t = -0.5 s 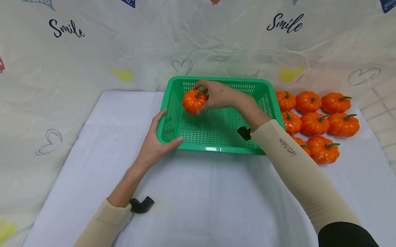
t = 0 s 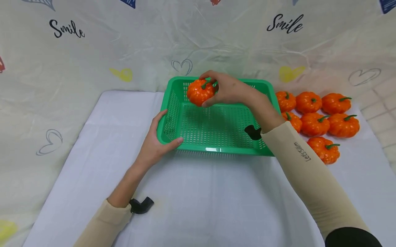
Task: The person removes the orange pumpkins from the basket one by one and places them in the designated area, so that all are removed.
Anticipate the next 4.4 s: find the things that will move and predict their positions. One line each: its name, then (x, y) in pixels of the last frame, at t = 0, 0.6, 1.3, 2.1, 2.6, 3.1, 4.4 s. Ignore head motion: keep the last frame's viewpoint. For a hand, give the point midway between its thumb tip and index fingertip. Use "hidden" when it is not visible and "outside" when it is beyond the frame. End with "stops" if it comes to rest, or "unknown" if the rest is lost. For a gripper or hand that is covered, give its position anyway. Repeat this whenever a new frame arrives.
small orange pumpkin with green stem: (200, 93) (210, 85) (225, 83) (244, 84) (257, 86) (268, 93) (330, 116)
right hand: (206, 92) (216, 84) (231, 82) (249, 83) (262, 85) (274, 91) (340, 115)

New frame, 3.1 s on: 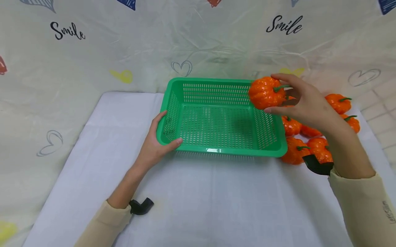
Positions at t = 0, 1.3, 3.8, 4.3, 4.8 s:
small orange pumpkin with green stem: (267, 94) (329, 117) (353, 150) stops
right hand: (273, 92) (340, 116) (368, 149) (371, 148) unknown

